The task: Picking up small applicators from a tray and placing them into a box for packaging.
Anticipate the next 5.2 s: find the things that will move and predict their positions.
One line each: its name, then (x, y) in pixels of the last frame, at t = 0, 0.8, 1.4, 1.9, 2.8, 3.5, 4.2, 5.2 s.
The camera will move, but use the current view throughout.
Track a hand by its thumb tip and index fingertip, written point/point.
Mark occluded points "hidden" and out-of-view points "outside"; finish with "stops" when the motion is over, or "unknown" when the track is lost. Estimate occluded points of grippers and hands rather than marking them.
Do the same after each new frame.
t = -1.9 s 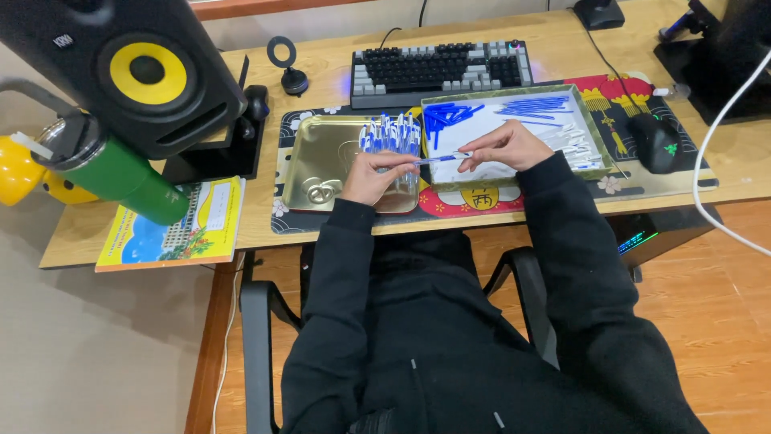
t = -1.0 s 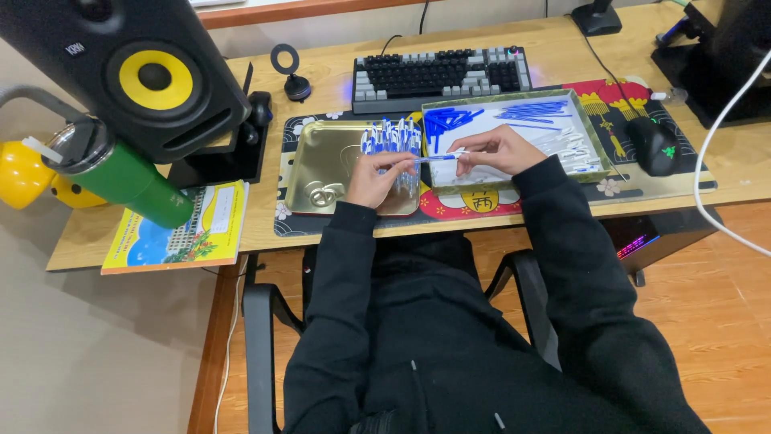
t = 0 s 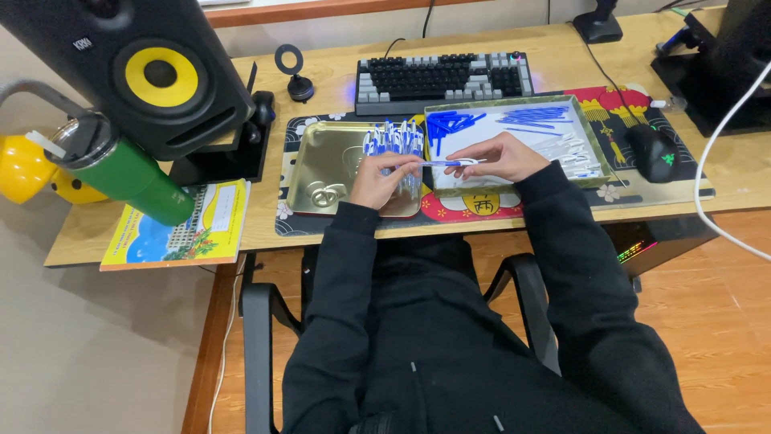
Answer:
assembled blue and white pen: (440, 164) (373, 152) hidden hidden hidden hidden hidden hidden
left hand: (416, 164)/(423, 160) (376, 146)/(383, 154) (392, 156)/(393, 173) (383, 149)/(388, 168) (384, 157)/(389, 174) (373, 152)/(378, 150) (389, 158)/(390, 147) (389, 160)/(395, 148)
right hand: (468, 172)/(452, 156) (466, 158)/(449, 145) (463, 161)/(448, 152) (463, 162)/(448, 154) (463, 160)/(448, 154) (466, 156)/(451, 150) (474, 144)/(464, 143) (543, 133)/(539, 126)

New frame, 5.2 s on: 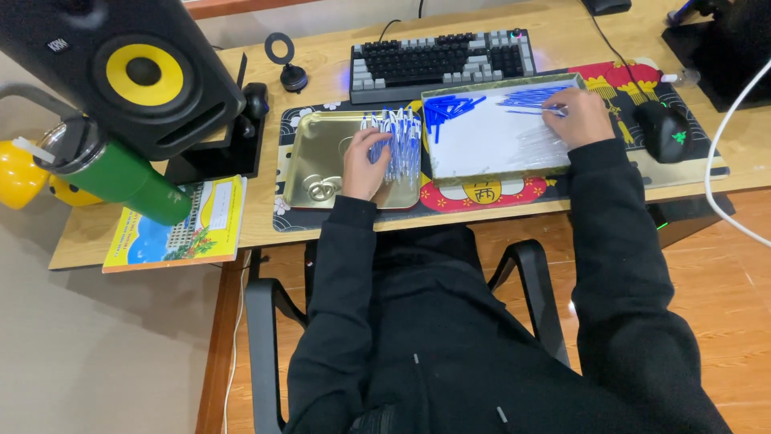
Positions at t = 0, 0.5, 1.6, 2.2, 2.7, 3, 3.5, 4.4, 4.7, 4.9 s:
left hand: (387, 149)/(392, 137) (385, 147)/(392, 136) (385, 148)/(392, 136) (384, 148)/(393, 137) (384, 148)/(394, 138) (384, 148)/(394, 137) (381, 145)/(393, 139) (373, 144)/(383, 132) stops
right hand: (547, 113)/(543, 107) (547, 112)/(544, 107) (548, 109)/(545, 106) (549, 109)/(546, 106) (537, 121)/(535, 110) (538, 121)/(533, 111) (546, 133)/(543, 122) (549, 138)/(548, 128) (551, 134)/(550, 129) (538, 121)/(537, 115)

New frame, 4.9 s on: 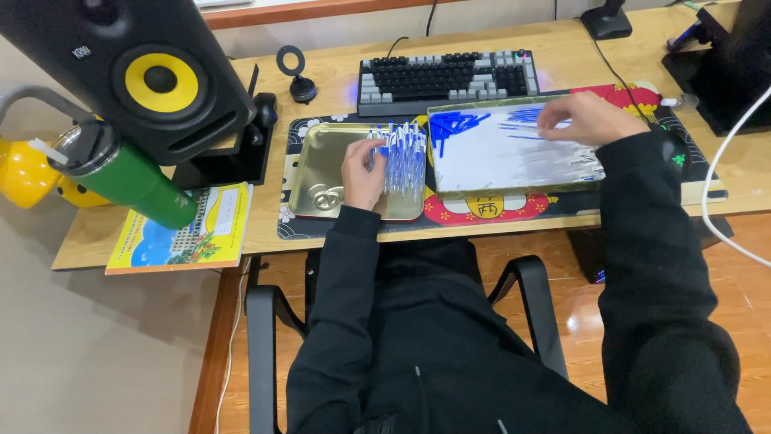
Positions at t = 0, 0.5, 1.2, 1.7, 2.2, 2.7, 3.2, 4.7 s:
clear pen barrel with white end: (561, 130) (414, 154) (409, 135) (411, 134) (410, 133) (418, 141) (418, 147) (418, 151)
left hand: (377, 153)/(387, 142) (417, 162)/(419, 148) (392, 149)/(394, 141) (394, 147)/(396, 138) (393, 148)/(396, 139) (396, 150)/(399, 142) (402, 156)/(405, 147) (400, 160)/(403, 151)
right hand: (540, 139)/(539, 133) (431, 153)/(426, 151) (443, 186)/(440, 173) (445, 182)/(442, 176) (454, 155)/(447, 151) (459, 134)/(455, 137) (459, 127)/(458, 148) (452, 147)/(441, 131)

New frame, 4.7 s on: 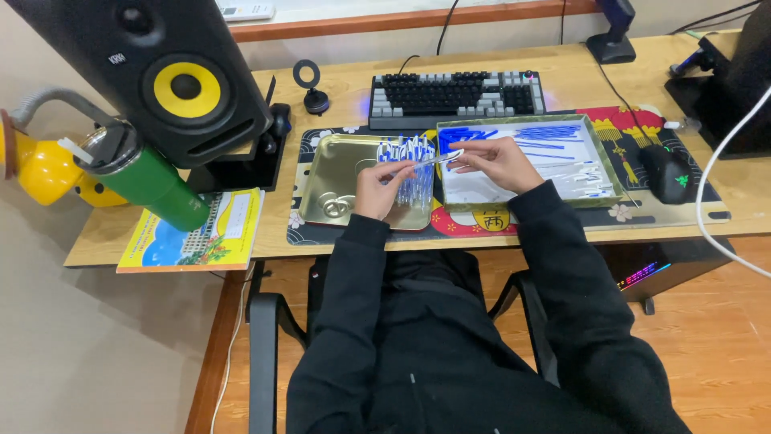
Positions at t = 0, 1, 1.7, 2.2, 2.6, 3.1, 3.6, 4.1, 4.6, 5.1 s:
clear pen barrel with white end: (428, 163) (401, 136) (401, 132) (405, 133) (408, 138) (425, 149) (427, 152) (433, 153) stops
thin blue ink refill: (547, 156) (547, 156) (547, 156) (547, 156) (538, 156) (511, 134) (504, 131) (509, 132) stops
left hand: (410, 170)/(414, 162) (397, 160)/(402, 159) (395, 156)/(399, 155) (397, 156)/(401, 154) (399, 156)/(403, 155) (403, 161)/(410, 158) stops
right hand: (461, 159)/(451, 144) (468, 145)/(465, 139) (547, 151)/(545, 140) (548, 156)/(553, 152) (541, 147)/(547, 142) (525, 129)/(518, 135) (517, 134)/(511, 128) (523, 135)/(518, 129) stops

